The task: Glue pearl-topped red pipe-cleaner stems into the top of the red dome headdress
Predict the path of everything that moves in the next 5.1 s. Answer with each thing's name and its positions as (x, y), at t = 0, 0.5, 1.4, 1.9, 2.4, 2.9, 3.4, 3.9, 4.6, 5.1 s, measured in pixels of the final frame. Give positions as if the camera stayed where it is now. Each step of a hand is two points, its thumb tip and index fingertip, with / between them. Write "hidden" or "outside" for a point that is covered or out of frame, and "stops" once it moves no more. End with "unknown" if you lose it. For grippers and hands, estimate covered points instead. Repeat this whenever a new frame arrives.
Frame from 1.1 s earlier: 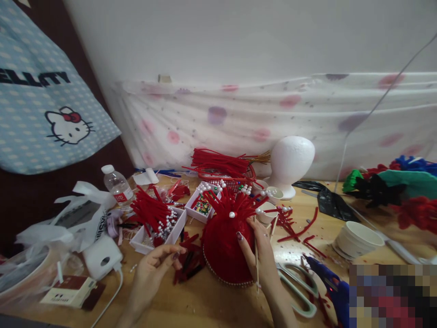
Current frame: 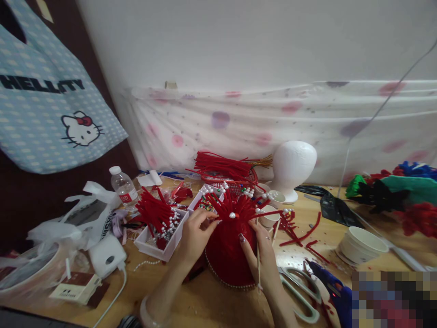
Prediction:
thin wooden stick: (259, 270) (259, 270) (259, 271) (261, 271) (260, 269) (259, 267) (254, 263) stops
red dome headdress: (231, 249) (232, 249) (231, 250) (229, 248) (223, 244) stops
left hand: (216, 221)/(218, 219) (219, 218)/(222, 221) (219, 209)/(217, 207) (226, 214)/(224, 208) (224, 212)/(227, 212) (222, 214)/(224, 213) (220, 216)/(221, 213) (226, 214)/(228, 214) (215, 214)/(205, 218) (202, 217)/(203, 216)

